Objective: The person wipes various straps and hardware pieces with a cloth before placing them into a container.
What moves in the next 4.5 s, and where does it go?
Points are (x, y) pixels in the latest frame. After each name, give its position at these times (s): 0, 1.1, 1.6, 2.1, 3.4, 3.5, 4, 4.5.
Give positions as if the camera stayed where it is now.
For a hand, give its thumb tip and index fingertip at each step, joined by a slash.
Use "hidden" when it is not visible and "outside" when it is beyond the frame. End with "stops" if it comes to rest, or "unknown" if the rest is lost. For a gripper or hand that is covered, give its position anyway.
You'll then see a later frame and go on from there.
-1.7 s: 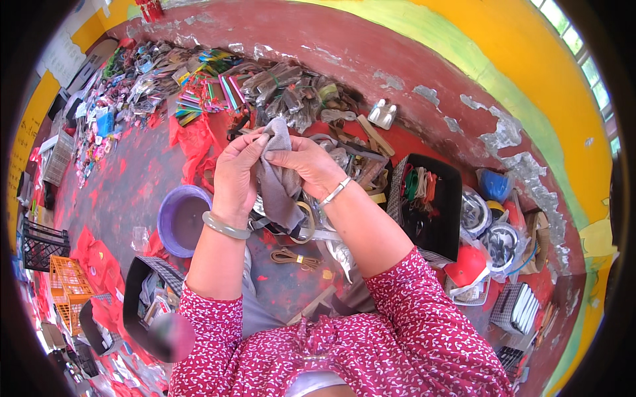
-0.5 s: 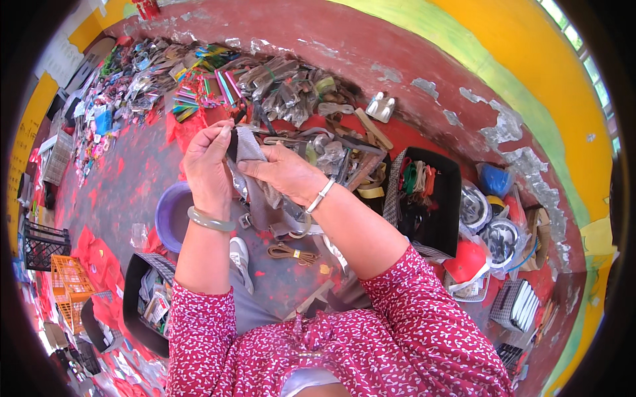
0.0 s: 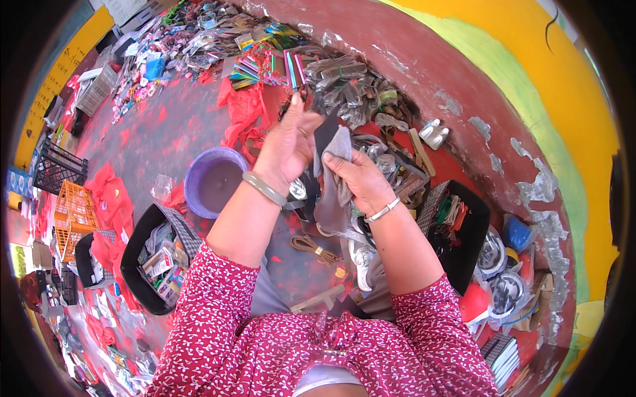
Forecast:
grey cloth: (335, 179) (331, 196) (373, 202) (384, 175) (339, 120) (352, 113) (324, 118) (315, 135)
wide black strap: (324, 137) (295, 142) (302, 148) (370, 142) (349, 171) (353, 170) hidden hidden
left hand: (300, 99)/(327, 114) (267, 88)/(287, 95) (233, 95)/(258, 91) (317, 131)/(334, 141) (335, 131)/(364, 124) (339, 133)/(373, 127) (308, 115)/(354, 112) (293, 115)/(341, 109)
right hand: (329, 156)/(322, 155) (320, 192)/(317, 190) (366, 212)/(363, 211) (380, 153)/(371, 153) (357, 136)/(358, 122) (374, 127)/(377, 114) (347, 140)/(344, 121) (333, 153)/(329, 135)

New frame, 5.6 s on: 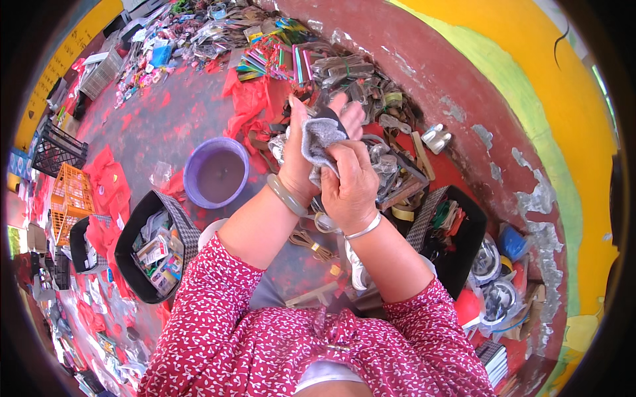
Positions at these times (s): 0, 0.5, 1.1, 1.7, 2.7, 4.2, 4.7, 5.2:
grey cloth: (320, 142) (392, 131) (388, 136) (382, 145) (356, 147) (340, 171) (331, 184) (334, 204)
wide black strap: (328, 116) (362, 170) (321, 141) (332, 146) (337, 127) (338, 121) (325, 122) (305, 133)
left hand: (290, 102)/(351, 100) (348, 126)/(382, 127) (282, 89)/(324, 84) (309, 103)/(343, 101) (350, 122)/(369, 113) (332, 103)/(360, 115) (317, 97)/(348, 108) (275, 81)/(304, 81)
right hand: (335, 158)/(338, 142) (408, 117)/(409, 109) (404, 126)/(407, 122) (410, 125)/(401, 121) (363, 138)/(364, 123) (340, 140)/(334, 136) (330, 147)/(325, 146) (332, 185)/(330, 190)

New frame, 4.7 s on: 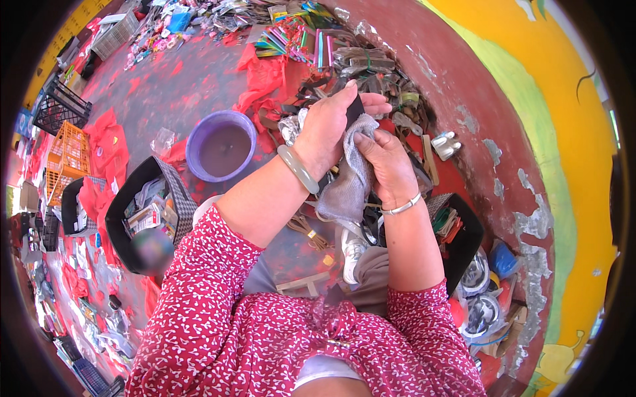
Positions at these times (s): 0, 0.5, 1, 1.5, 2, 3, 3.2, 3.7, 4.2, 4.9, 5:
grey cloth: (351, 174) (350, 195) (394, 193) (385, 154) (361, 149) (364, 205) (363, 224) (388, 172) (379, 153) (357, 149) (349, 154)
wide black strap: (355, 109) (331, 116) (366, 121) (346, 196) (330, 185) (356, 124) (347, 136) (383, 132) (378, 120) (370, 101) (353, 105)
left hand: (351, 82)/(379, 99) (306, 58)/(336, 64) (314, 74)/(337, 83) (378, 107)/(388, 133) (370, 98)/(381, 110) (343, 77)/(351, 82) (326, 72)/(337, 78) (348, 100)/(365, 113) (385, 111)/(392, 128) (363, 93)/(370, 100) (351, 83)/(359, 90)
right hand: (355, 135)/(349, 133) (351, 174)/(347, 179) (403, 169)/(398, 163) (398, 131)/(393, 126) (368, 127)/(361, 121) (366, 177)/(360, 178) (362, 206)/(357, 214) (407, 148)/(402, 139) (394, 123)/(386, 120) (360, 124)/(354, 121) (351, 134)/(346, 132)

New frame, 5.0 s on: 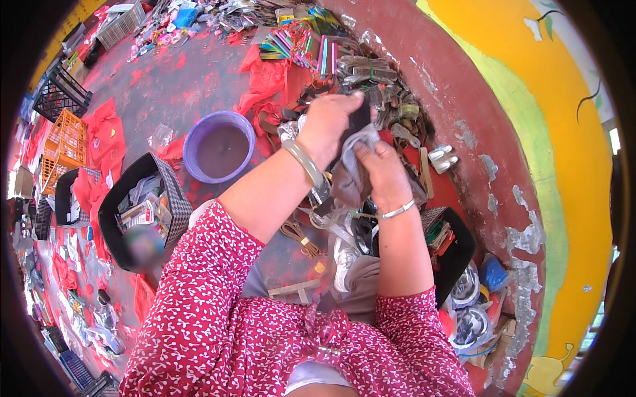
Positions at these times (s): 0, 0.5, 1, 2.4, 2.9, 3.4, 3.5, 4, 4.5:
grey cloth: (352, 167) (360, 196) (360, 226) (345, 193) (348, 229) (379, 183) (382, 177) (371, 179) (363, 177)
wide black strap: (359, 117) (367, 135) (346, 138) (352, 129) (330, 140) (384, 146) (386, 146) (376, 130) (366, 122)
left hand: (359, 95)/(366, 102) (371, 102)/(375, 108) (333, 76)/(341, 82) (352, 95)/(367, 107) (312, 75)/(329, 80) (353, 116)/(369, 150) (371, 128)/(384, 162) (376, 111)/(391, 125) (353, 84)/(381, 98)
right hand: (355, 146)/(350, 144) (364, 175)/(360, 182) (359, 209)/(353, 214) (349, 168)/(344, 168) (346, 214)/(341, 216) (398, 156)/(390, 152) (401, 149)/(392, 145) (373, 155)/(367, 152) (386, 149)/(378, 143)

